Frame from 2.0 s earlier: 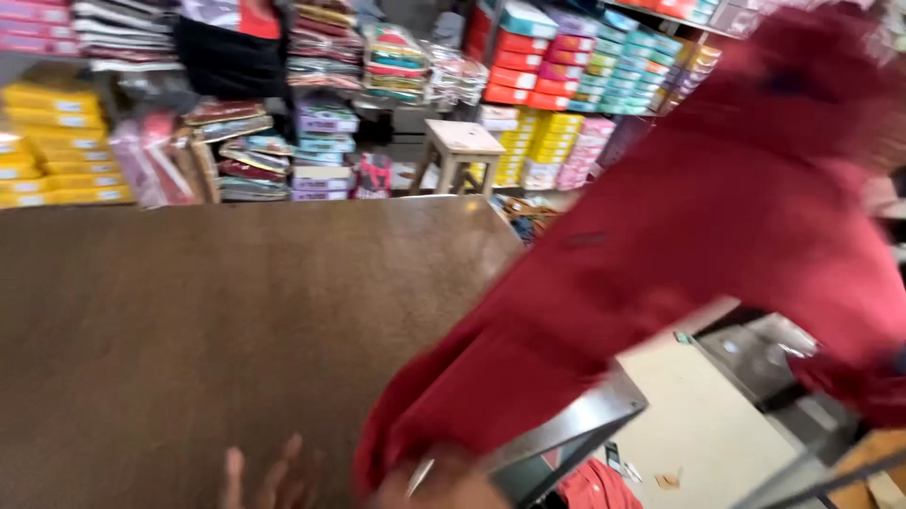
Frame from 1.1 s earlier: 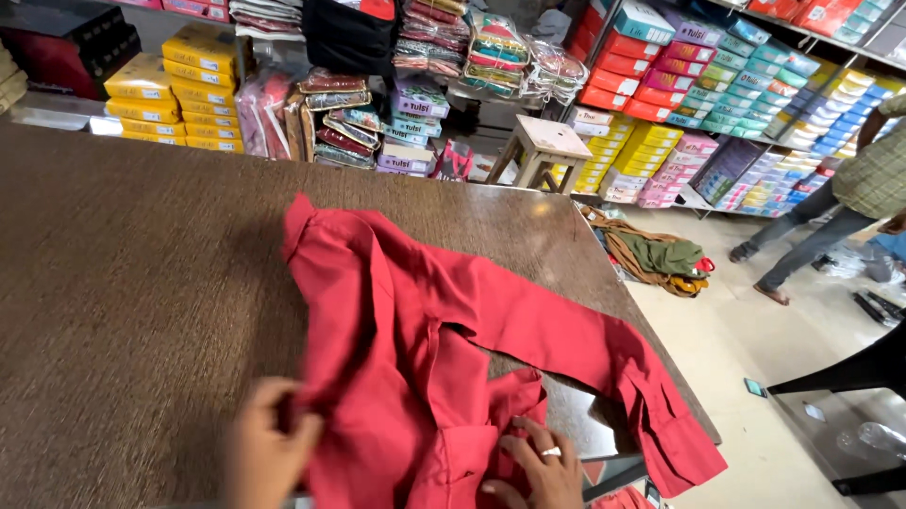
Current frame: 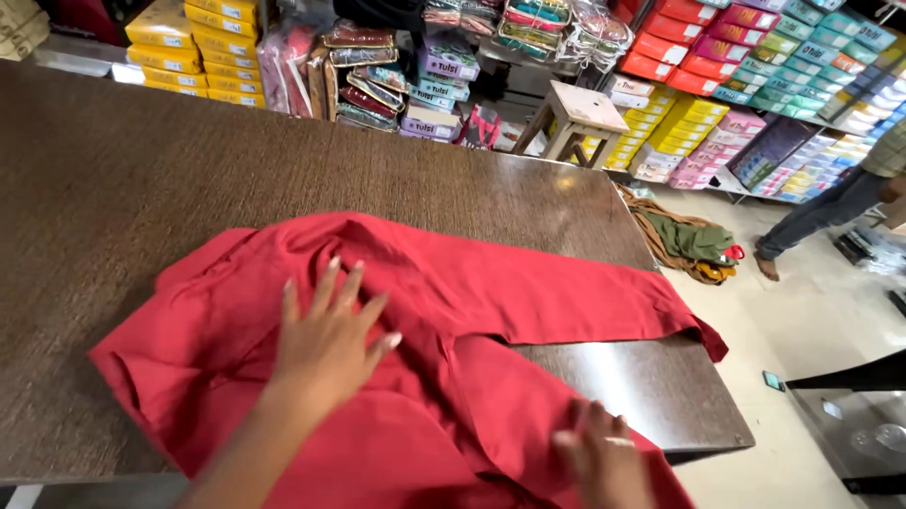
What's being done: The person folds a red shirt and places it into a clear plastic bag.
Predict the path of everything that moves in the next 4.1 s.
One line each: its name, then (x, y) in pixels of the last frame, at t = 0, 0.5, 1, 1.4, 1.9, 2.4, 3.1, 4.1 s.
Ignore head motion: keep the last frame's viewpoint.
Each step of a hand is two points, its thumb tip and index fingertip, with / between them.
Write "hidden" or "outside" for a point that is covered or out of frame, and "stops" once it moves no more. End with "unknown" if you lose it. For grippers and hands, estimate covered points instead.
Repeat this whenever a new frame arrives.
red long-sleeved shirt: (396, 389) (393, 336) (382, 274) (378, 270) (406, 333) (404, 342) (436, 287) (385, 295)
left hand: (372, 332)/(353, 301) (340, 253)/(332, 213) (282, 229)/(252, 194) (264, 222)/(228, 189) (290, 249)/(261, 206) (290, 215)/(237, 171) (296, 176)/(276, 148) (232, 307)/(224, 256)
right hand: (561, 453)/(583, 414) (519, 352)/(530, 310) (474, 204)/(467, 181) (502, 302)/(514, 292) (681, 464)/(672, 460) (605, 298)/(602, 294) (551, 337)/(560, 295) (611, 380)/(614, 348)

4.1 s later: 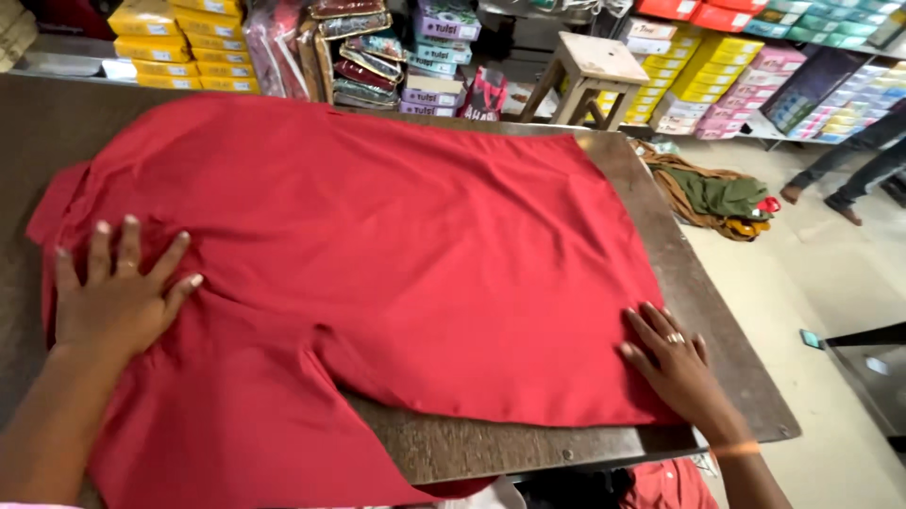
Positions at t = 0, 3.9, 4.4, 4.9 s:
red long-sleeved shirt: (368, 269) (434, 296) (434, 296) (456, 280)
left hand: (206, 292)/(192, 238) outside (289, 499)/(293, 421) (312, 506)/(327, 429)

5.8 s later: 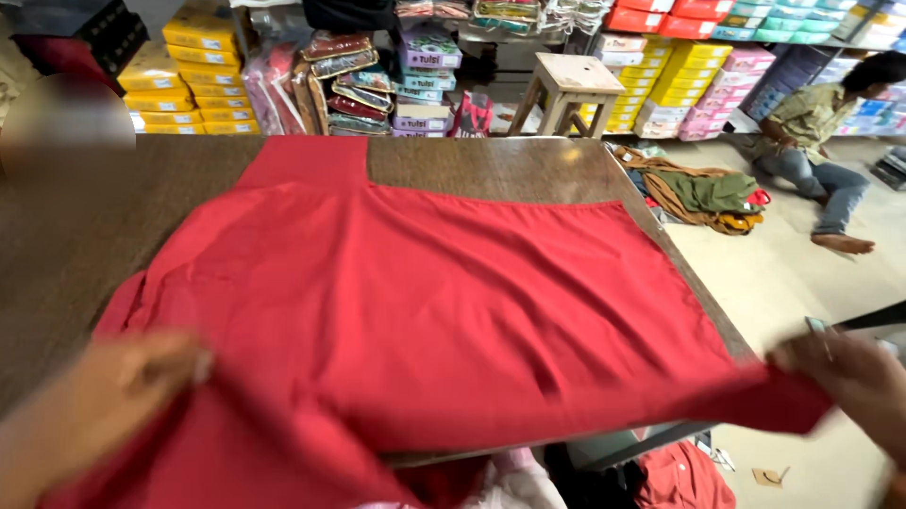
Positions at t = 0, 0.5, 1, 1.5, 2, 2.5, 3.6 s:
red long-sleeved shirt: (432, 325) (406, 307) (417, 293) (392, 300) stops
left hand: (199, 398)/(220, 378) (248, 373)/(231, 321) (252, 366)/(232, 315) (247, 371)/(227, 320) (222, 368)/(160, 311) outside (134, 370)/(136, 355)
right hand: (775, 360)/(764, 360) (612, 386)/(614, 339) (607, 353)/(605, 309) (628, 430)/(628, 413) outside outside/(610, 493) (682, 326)/(689, 314)

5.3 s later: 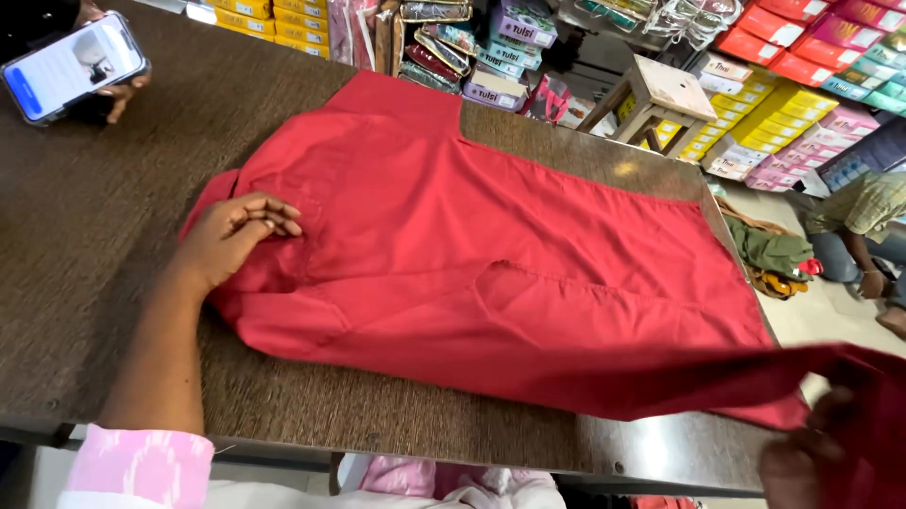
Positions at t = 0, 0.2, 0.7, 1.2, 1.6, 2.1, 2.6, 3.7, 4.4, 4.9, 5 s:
red long-sleeved shirt: (474, 262) (477, 263) (482, 272) (486, 266) (485, 266) (474, 243) (469, 241) (462, 278) (480, 282) stops
left hand: (267, 225)/(292, 216) (295, 233)/(301, 224) (314, 284)/(302, 258) (371, 300)/(341, 277) (347, 221)/(320, 230) (339, 272)/(318, 232) (305, 242)/(293, 229) (288, 288)/(267, 285) (402, 232)/(387, 188) (419, 139)/(459, 113) (414, 141)/(461, 111)
right hand: (698, 476)/(704, 413) (743, 442)/(736, 392) (778, 496)/(774, 482) outside (874, 467)/(854, 445) (735, 391)/(754, 363) (757, 384)/(778, 386) (739, 403)/(759, 410) (638, 340)/(651, 300) (691, 242)/(688, 209) (682, 243)/(687, 209)

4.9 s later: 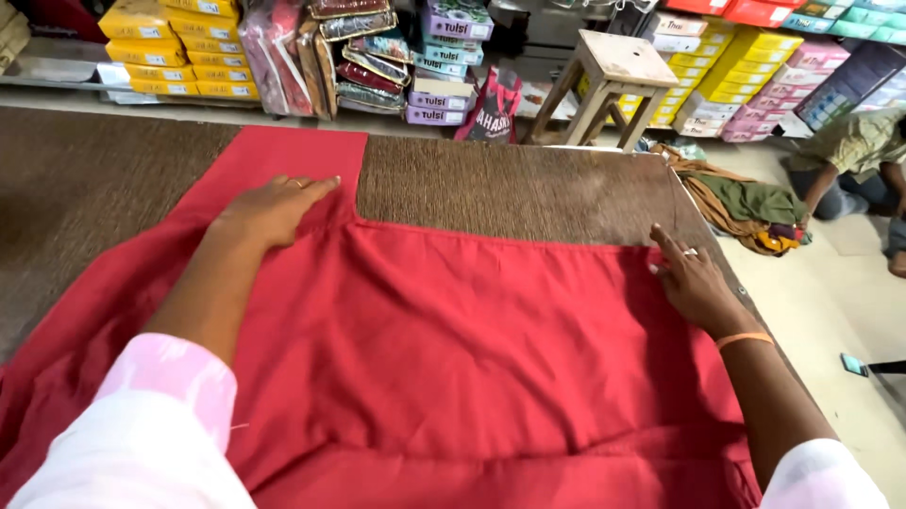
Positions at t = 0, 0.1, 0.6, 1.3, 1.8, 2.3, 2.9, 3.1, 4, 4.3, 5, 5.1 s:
red long-sleeved shirt: (411, 368) (413, 369) (427, 394) (405, 477) (392, 504) outside (365, 500) outside outside outside (366, 505) (365, 507)
left hand: (292, 219)/(338, 175) (289, 220)/(344, 169) (275, 219)/(285, 198) (128, 474)/(141, 446) (89, 489)/(27, 490) outside outside outside outside outside (71, 423)/outside (37, 423)/outside
right hand: (662, 270)/(652, 230) (652, 270)/(651, 226) (724, 298)/(722, 286) (795, 457)/(772, 431) (619, 502)/(629, 425) (580, 498)/(580, 414) (183, 359)/(147, 335) (197, 295)/(137, 235) (296, 281)/(284, 265) (516, 378)/(477, 341) (658, 384)/(634, 354) (667, 384)/(643, 363)

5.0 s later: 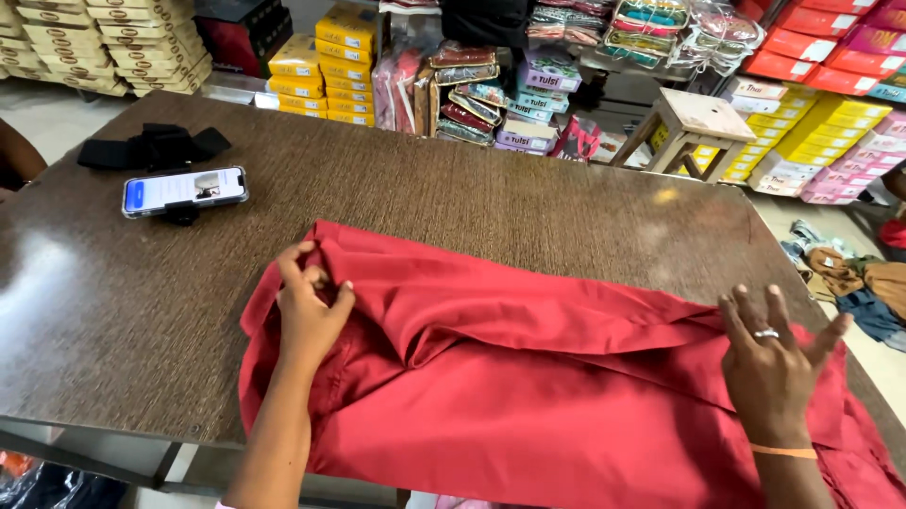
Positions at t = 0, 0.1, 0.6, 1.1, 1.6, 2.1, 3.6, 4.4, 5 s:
red long-sleeved shirt: (524, 375) (524, 374) (525, 381) (521, 378) (515, 383) (514, 380) (531, 381) (516, 378) (505, 350)
left hand: (355, 290)/(317, 248) (342, 284)/(306, 247) (325, 275)/(291, 245) (316, 272)/(296, 255) (333, 280)/(285, 253) (342, 295)/(293, 249) (368, 265)/(313, 223) (445, 330)/(427, 284) (446, 318)/(424, 277)
right hand: (740, 331)/(721, 308) (747, 333)/(728, 315) (509, 375)/(487, 342) (441, 403)/(437, 378) (543, 380)/(539, 330) (534, 381)/(538, 330) (650, 394)/(656, 347) (624, 390)/(637, 340) (710, 385)/(738, 343)

